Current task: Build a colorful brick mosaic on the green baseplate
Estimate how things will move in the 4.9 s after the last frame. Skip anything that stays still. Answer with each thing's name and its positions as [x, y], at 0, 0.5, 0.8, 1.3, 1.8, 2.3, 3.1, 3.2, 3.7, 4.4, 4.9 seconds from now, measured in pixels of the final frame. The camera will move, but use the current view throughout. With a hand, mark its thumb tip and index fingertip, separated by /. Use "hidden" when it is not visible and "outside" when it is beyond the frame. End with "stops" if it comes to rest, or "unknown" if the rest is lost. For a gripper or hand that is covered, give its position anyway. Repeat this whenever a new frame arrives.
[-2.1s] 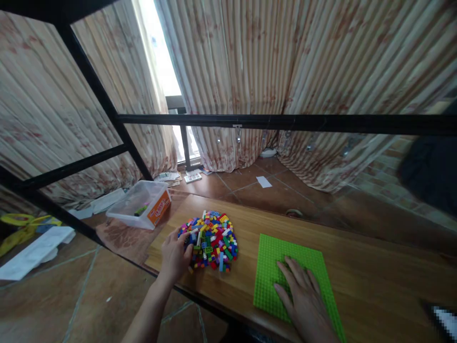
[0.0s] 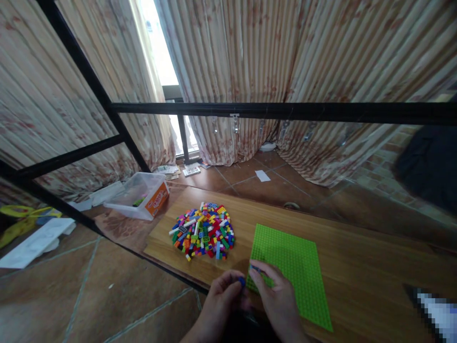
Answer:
small light blue brick: [255, 269] [234, 252] [234, 254] [235, 252] stops
dark blue brick: [241, 282] [222, 252] [226, 252] stops
gray brick: hidden hidden hidden hidden [177, 237] [274, 283] [316, 280] [316, 275] [285, 247] [277, 245] [276, 244]
left hand: [243, 282]/[245, 280] [219, 257]/[223, 245] [214, 257]/[217, 245] [180, 235]/[179, 226] [189, 232]/[185, 229] [270, 283]/[269, 291] [274, 267]/[277, 253] [276, 268]/[279, 255] [277, 273]/[279, 257] [280, 276]/[276, 251] [281, 277]/[277, 252]
right hand: [253, 270]/[250, 264] [235, 255]/[231, 249] [237, 259]/[232, 252] [236, 263]/[230, 255] [244, 269]/[237, 260] [273, 288]/[269, 274] [319, 290]/[311, 270] [322, 286]/[314, 265] [288, 250]/[283, 246] [283, 246]/[278, 243] [281, 246]/[277, 243]

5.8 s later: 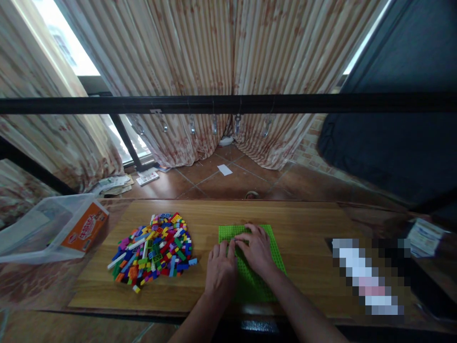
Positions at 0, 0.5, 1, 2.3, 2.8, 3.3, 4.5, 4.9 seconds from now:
small light blue brick: [193, 261] [193, 261] [193, 261] [193, 261] [196, 261] [231, 256] [249, 244] [201, 264]
left hand: [232, 257]/[234, 242] [232, 256]/[235, 241] [233, 257]/[239, 240] [241, 258]/[244, 243] [214, 249]/[219, 249] [243, 260]/[243, 242] [233, 261]/[234, 245] [172, 308]/[175, 286]
right hand: [239, 239]/[236, 239] [238, 240]/[235, 237] [253, 250]/[240, 239] [225, 253]/[215, 248] [209, 260]/[210, 246] [231, 260]/[229, 246] [250, 246]/[246, 243] [202, 266]/[197, 262]

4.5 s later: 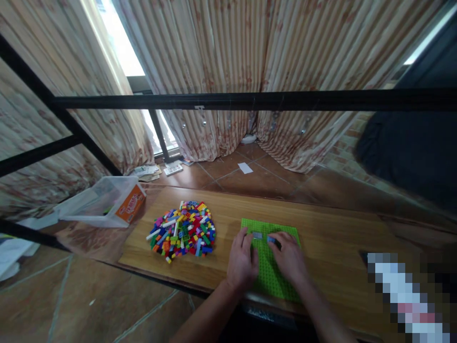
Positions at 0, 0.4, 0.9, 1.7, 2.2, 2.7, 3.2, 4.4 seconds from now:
small light blue brick: [271, 240] [223, 250] [219, 247] [222, 248] stops
long light blue brick: [199, 248] [199, 248] [199, 248] [203, 250] [201, 259] [212, 263] [214, 267] [219, 278]
left hand: [254, 252]/[256, 238] [198, 279]/[202, 262] [189, 272]/[190, 259] [179, 269]/[173, 256] [206, 266]/[212, 265] [218, 270]/[222, 276] [223, 274]/[226, 277] [229, 286]/[230, 294]
right hand: [271, 242]/[267, 239] [224, 251]/[220, 247] [218, 249]/[215, 246] [206, 260]/[204, 257] [208, 267]/[207, 265] [225, 267]/[222, 268] [222, 274]/[222, 276] [220, 272]/[221, 281]

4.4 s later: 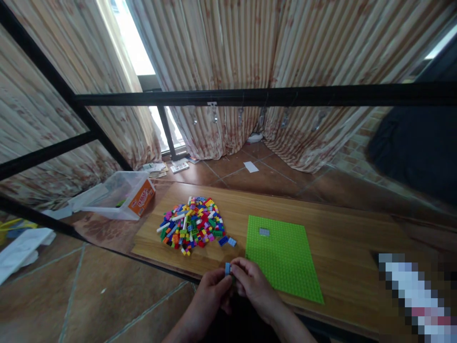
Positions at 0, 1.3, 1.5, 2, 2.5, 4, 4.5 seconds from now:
long light blue brick: [228, 270] [215, 245] stops
left hand: [238, 277]/[239, 285] [214, 256]/[214, 248] [204, 260]/[208, 255] [174, 227]/[174, 222] [194, 203]/[190, 203] unknown
right hand: [229, 263]/[230, 273] [218, 229]/[213, 223] [203, 225]/[198, 220] [212, 227]/[210, 226] [223, 230]/[218, 228] [237, 245]/[231, 244] [245, 245]/[243, 261]

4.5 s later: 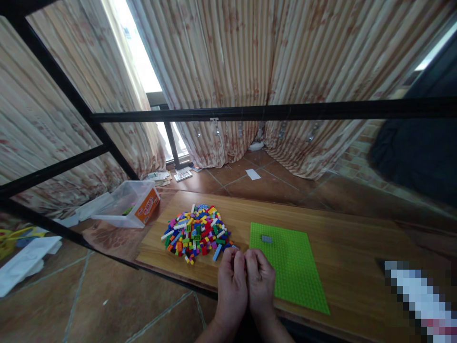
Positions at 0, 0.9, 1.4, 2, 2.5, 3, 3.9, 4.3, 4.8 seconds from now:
handful of small colorful bricks: [240, 254] [247, 254] [243, 253] [236, 256] [239, 264] [245, 264] [244, 239] [233, 230] [228, 235]
left hand: [242, 253]/[245, 261] [233, 245]/[237, 254] [236, 247]/[243, 255] [239, 255]/[244, 257] [237, 261]/[245, 262] [233, 252]/[241, 258] [215, 250]/[216, 248] [217, 259]/[212, 245] [203, 260]/[203, 249]
right hand: [247, 252]/[245, 268] [248, 244]/[246, 250] [240, 238]/[237, 250] [239, 250]/[234, 257] [236, 259]/[239, 268] [245, 247]/[240, 257] [240, 227]/[240, 232] [226, 226]/[226, 226] [232, 222]/[230, 218]

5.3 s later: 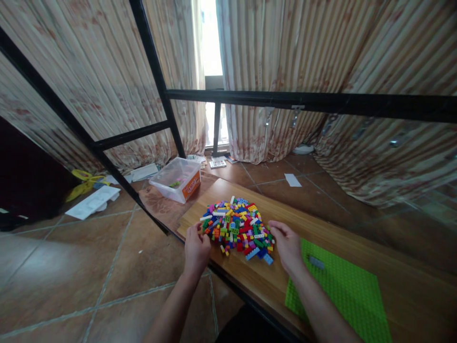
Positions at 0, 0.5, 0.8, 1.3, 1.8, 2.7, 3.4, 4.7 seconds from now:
small orange brick: hidden hidden [215, 220] [321, 274] [328, 263] [325, 262] [325, 261] hidden
left hand: [204, 236]/[203, 224] [210, 223]/[212, 222] [220, 220]/[218, 222] [311, 267]/[303, 264] [312, 263]/[322, 250] [304, 275]/[322, 263] [313, 273]/[322, 264] [346, 305]/[338, 268]
right hand: [272, 227]/[269, 223] [271, 227]/[267, 224] [276, 229]/[271, 225] [324, 278]/[317, 267] [331, 267]/[326, 247] [335, 267]/[331, 250] [333, 266]/[330, 244] [352, 312]/[337, 296]

